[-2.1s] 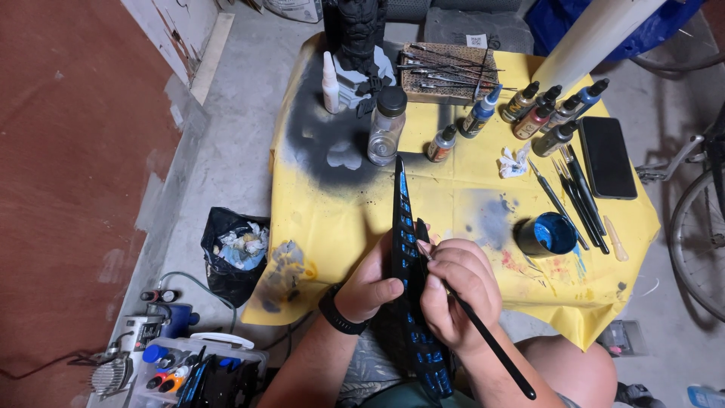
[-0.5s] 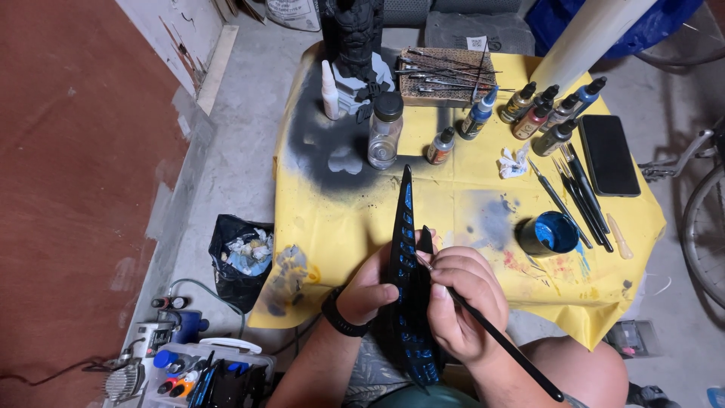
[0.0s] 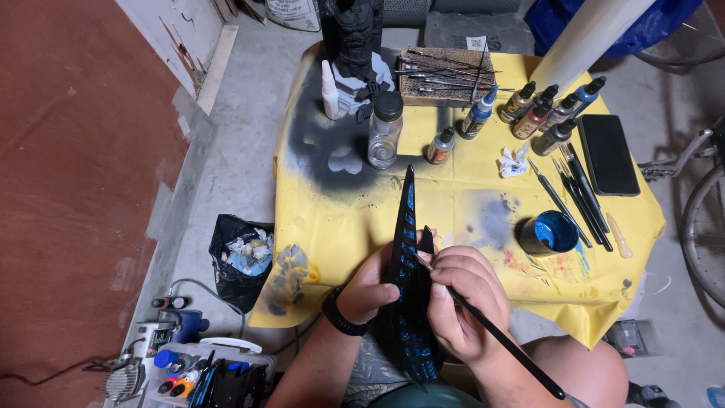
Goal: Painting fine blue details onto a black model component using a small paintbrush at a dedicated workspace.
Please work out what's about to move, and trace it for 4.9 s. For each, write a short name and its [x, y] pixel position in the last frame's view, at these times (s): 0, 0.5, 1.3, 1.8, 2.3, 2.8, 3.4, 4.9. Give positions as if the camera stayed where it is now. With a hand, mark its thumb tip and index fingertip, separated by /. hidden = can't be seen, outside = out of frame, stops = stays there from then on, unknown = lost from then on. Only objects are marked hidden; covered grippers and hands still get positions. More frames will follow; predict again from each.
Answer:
black model piece with blue details: [411, 290] [414, 292] [411, 306] [418, 315] [444, 309] [440, 300] [427, 304] [495, 323]
long black paintbrush: [488, 325] [495, 327] [578, 332] [676, 325] [655, 275] [594, 234] [662, 267] [617, 372]
left hand: [396, 291]/[427, 245] [400, 293]/[429, 249] [376, 279]/[417, 224] [372, 280]/[414, 226] [400, 284]/[433, 224] [397, 272]/[427, 220] [385, 277]/[417, 219] [487, 329]/[504, 279]
right hand: [438, 286]/[436, 276] [441, 289]/[439, 279] [523, 308]/[505, 290] [649, 309]/[663, 305] [625, 261]/[626, 253] [572, 231]/[577, 224] [616, 247]/[617, 248] [582, 351]/[569, 334]

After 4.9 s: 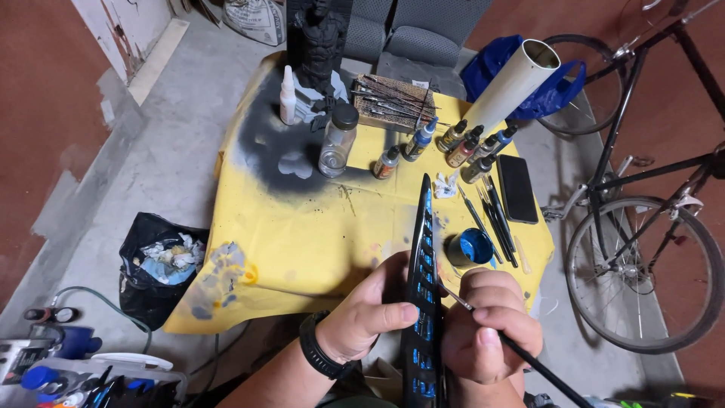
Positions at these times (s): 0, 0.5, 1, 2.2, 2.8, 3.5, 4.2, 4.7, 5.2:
long black paintbrush: [515, 348] [502, 356] [499, 355] [497, 354] [498, 353] [499, 354] stops
right hand: [490, 332]/[481, 319] [478, 342]/[470, 326] [474, 339]/[465, 321] [471, 334]/[461, 319] [471, 333]/[462, 318] [471, 335]/[461, 320] stops

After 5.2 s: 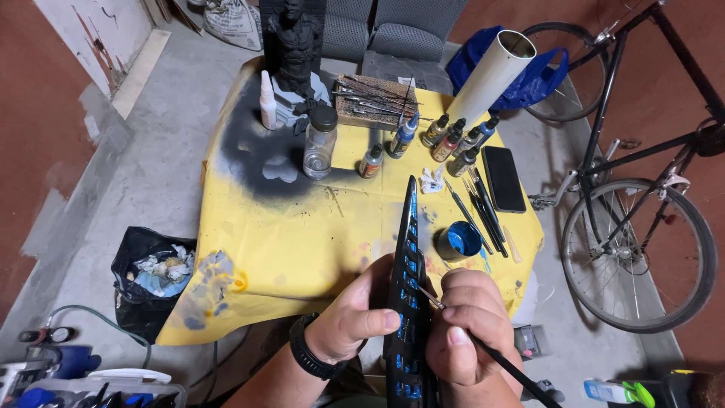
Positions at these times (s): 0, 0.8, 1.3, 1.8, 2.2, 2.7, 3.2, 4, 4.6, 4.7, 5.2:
long black paintbrush: [488, 349] [487, 349] [485, 348] [472, 351] [469, 349] [472, 349] [473, 350] [476, 352] [488, 357] stops
right hand: [457, 334]/[448, 319] [456, 328]/[446, 316] [455, 328]/[446, 315] [452, 330]/[443, 320] [445, 324]/[437, 315] [446, 325]/[437, 313] [451, 324]/[441, 315] [452, 331]/[442, 321] [459, 336]/[447, 325] stops

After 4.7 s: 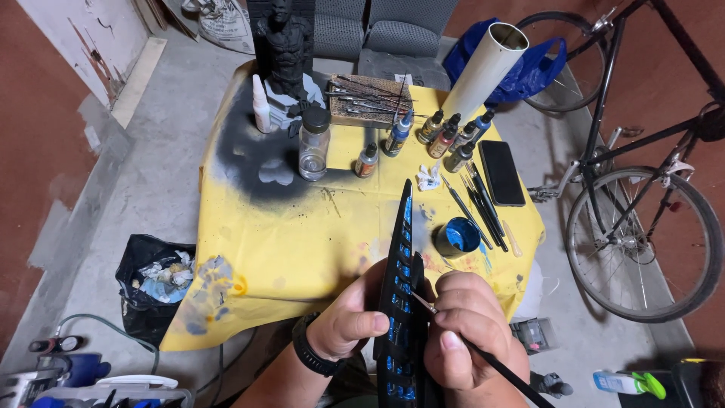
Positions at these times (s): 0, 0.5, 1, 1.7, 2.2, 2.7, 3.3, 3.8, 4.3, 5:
black model piece with blue details: [402, 312] [401, 312] [398, 310] [360, 294] [359, 295] [358, 294] [341, 291] [342, 282] stops
long black paintbrush: [483, 354] [483, 354] [502, 351] [508, 240] [489, 236] [537, 271] [430, 302] [418, 289] [410, 305] [406, 302]
left hand: [387, 321]/[423, 267] [386, 320]/[422, 265] [386, 317]/[419, 269] [324, 245]/[359, 218] [325, 246]/[362, 217] [330, 244]/[363, 221] [324, 243]/[360, 228] [329, 237]/[352, 232] stops
right hand: [450, 333]/[440, 320] [447, 334]/[439, 318] [462, 329]/[449, 316] [486, 238]/[482, 237] [469, 236]/[470, 227] [495, 253]/[498, 252] [397, 287]/[396, 282] [390, 278]/[391, 272] [379, 284]/[381, 280] [374, 281]/[376, 277]

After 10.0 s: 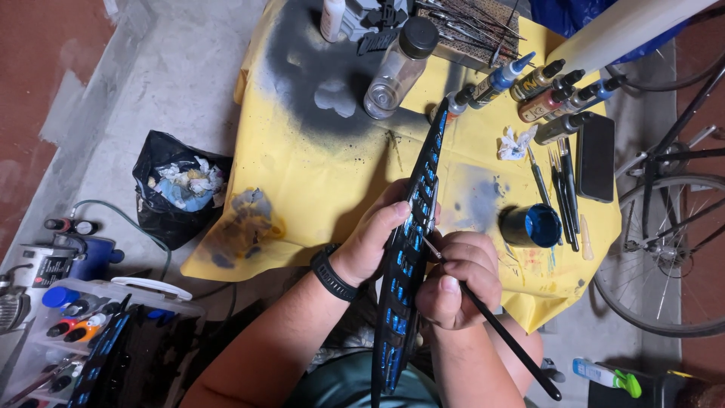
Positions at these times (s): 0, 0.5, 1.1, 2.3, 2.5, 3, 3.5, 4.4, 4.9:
long black paintbrush: [491, 317] [489, 314] [490, 315] [493, 321] [493, 321] [494, 323] [495, 325] [638, 361] [593, 248]
left hand: [410, 213]/[431, 189] [412, 212]/[432, 189] [411, 213]/[432, 188] [413, 215]/[434, 190] [412, 214]/[435, 190] [413, 215]/[435, 190] [410, 215]/[433, 189] [411, 220]/[440, 201] [425, 225]/[445, 215]
right hand: [450, 280]/[449, 270] [450, 276]/[448, 266] [449, 277]/[448, 267] [448, 284]/[446, 273] [448, 285]/[447, 274] [448, 286]/[446, 275] [450, 288]/[448, 277] [611, 338]/[601, 318] [565, 233]/[573, 228]

